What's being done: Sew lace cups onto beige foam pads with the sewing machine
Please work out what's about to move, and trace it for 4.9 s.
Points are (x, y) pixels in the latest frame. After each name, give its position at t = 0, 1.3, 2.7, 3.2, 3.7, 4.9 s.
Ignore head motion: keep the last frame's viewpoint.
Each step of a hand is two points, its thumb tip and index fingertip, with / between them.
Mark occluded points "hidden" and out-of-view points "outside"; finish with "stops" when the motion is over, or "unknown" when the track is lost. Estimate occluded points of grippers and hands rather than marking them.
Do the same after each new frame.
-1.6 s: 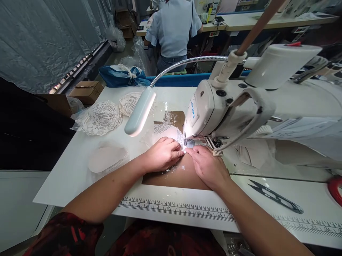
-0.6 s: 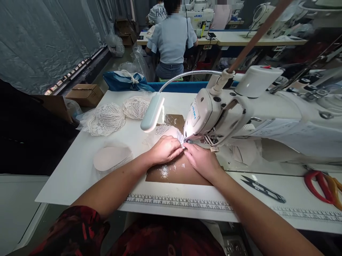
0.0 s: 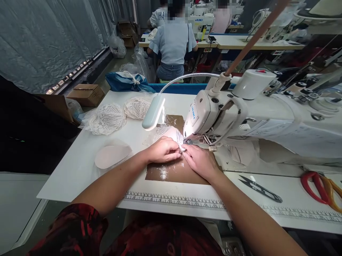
beige foam pad with white lace cup: (170, 138) (170, 136) (170, 137) (169, 132) (161, 127) (155, 129)
beige foam pad with white lace cup: (112, 156) (112, 156) (112, 156) (112, 156) (112, 156) (178, 169)
left hand: (182, 156)/(175, 156) (184, 148)/(173, 153) (181, 160)/(184, 155) (180, 152)/(183, 145) (173, 142)/(174, 135) (177, 150)/(175, 152)
right hand: (186, 154)/(182, 148) (186, 151)/(184, 147) (193, 158)/(184, 154) (193, 155)/(183, 149) (190, 154)/(183, 150) (188, 165)/(186, 168)

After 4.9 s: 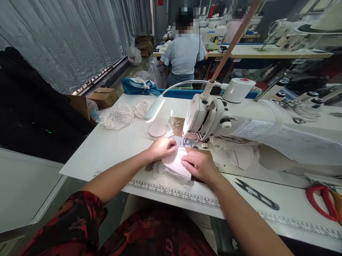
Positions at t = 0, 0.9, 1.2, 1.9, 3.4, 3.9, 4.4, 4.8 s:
beige foam pad with white lace cup: (175, 164) (174, 165) (172, 163) (170, 158) (170, 153) (171, 148) (172, 144) (171, 140)
left hand: (176, 148)/(174, 150) (181, 156)/(184, 146) (179, 155)/(183, 144) (179, 160)/(183, 152) (179, 156)/(185, 149) (179, 151)/(185, 147) (179, 149)/(184, 143) (177, 155)/(182, 145)
right hand: (184, 161)/(183, 164) (187, 155)/(184, 152) (186, 153)/(184, 150) (192, 152)/(185, 149) stops

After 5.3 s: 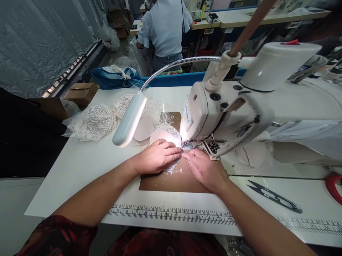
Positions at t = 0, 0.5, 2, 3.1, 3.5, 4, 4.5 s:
beige foam pad with white lace cup: (166, 144) (166, 144) (166, 145) (165, 141) (164, 138) (162, 135) (166, 160)
left hand: (172, 162)/(183, 157) (172, 161)/(181, 157) (177, 164)/(182, 151) (177, 159)/(183, 152) (174, 154)/(182, 150) (176, 153)/(181, 146) (175, 159)/(178, 154)

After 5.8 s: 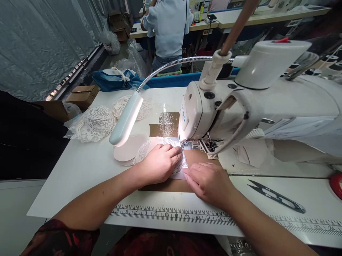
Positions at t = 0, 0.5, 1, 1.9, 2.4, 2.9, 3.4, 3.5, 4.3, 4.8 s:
beige foam pad with white lace cup: (162, 156) (160, 151) (160, 147) (157, 141) (163, 189) (163, 191) (159, 209) (158, 210) (160, 211) (162, 209)
black thread snips: (277, 197) (277, 197) (277, 197) (277, 197) (268, 192) (266, 193) (202, 176) (195, 174) (185, 177) (179, 174)
left hand: (176, 163)/(181, 156) (176, 163)/(183, 158) (173, 158)/(181, 151) (173, 151)/(174, 139) (173, 208)/(181, 202) (167, 171)/(169, 155) (174, 181)/(174, 179) (175, 182)/(176, 181) (177, 187)/(162, 185) (177, 186)/(178, 184)
right hand: (188, 173)/(190, 178) (189, 169)/(187, 171) (188, 166)/(184, 165) (183, 162)/(179, 152) (257, 191)/(247, 179) (265, 198)/(255, 189) (193, 179)/(183, 166) (186, 178)/(178, 165) (179, 181)/(177, 177) (173, 178)/(172, 168)

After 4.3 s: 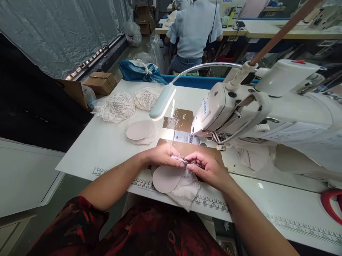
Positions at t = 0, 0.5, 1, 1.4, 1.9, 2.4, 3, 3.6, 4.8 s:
beige foam pad with white lace cup: (141, 131) (141, 131) (141, 131) (141, 131) (141, 131) (141, 131) (152, 150) (160, 166) (164, 170)
beige foam pad with white lace cup: (172, 180) (172, 181) (178, 185) (177, 188) (178, 186) (179, 187) (195, 192) stops
black thread snips: (192, 164) (187, 161) (190, 160) (194, 166) (194, 165) (189, 164) (187, 177) (184, 153) (190, 157)
left hand: (187, 167)/(172, 166) (185, 167)/(185, 168) (175, 162)/(187, 150) (175, 169)/(172, 171) (184, 165)/(183, 166) (185, 166)/(183, 168) (161, 138)/(161, 133) (174, 155)/(177, 143) (179, 157)/(180, 157)
right hand: (187, 164)/(185, 163) (182, 161)/(181, 155) (181, 162)/(184, 161) (184, 166)/(184, 168) (189, 167)/(186, 162) (186, 162)/(184, 162) (195, 178)/(191, 181) (177, 155)/(185, 163) (184, 157)/(183, 156)

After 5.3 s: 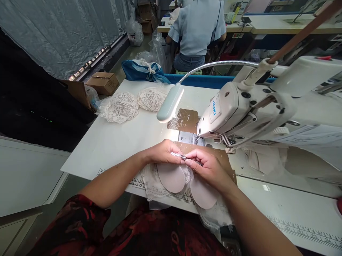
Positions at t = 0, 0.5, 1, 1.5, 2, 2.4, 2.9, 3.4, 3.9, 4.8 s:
black thread snips: (191, 160) (187, 158) (192, 158) (197, 154) (190, 159) (191, 159) (195, 158) (193, 160) (194, 160) (209, 161)
left hand: (188, 164)/(182, 165) (187, 164)/(185, 164) (176, 158)/(181, 152) (184, 157)/(185, 158) (186, 161)/(173, 162) (186, 161)/(181, 162) (181, 160)/(180, 158) (187, 162)/(181, 165) (188, 161)/(181, 164) (184, 165)/(179, 163)
right hand: (186, 159)/(184, 161) (183, 160)/(181, 150) (183, 159)/(182, 158) (191, 154)/(187, 147) (185, 159)/(183, 158) (185, 161)/(183, 154) (187, 158)/(187, 162) (189, 160)/(185, 158) (189, 160)/(187, 159) (199, 162)/(199, 156)

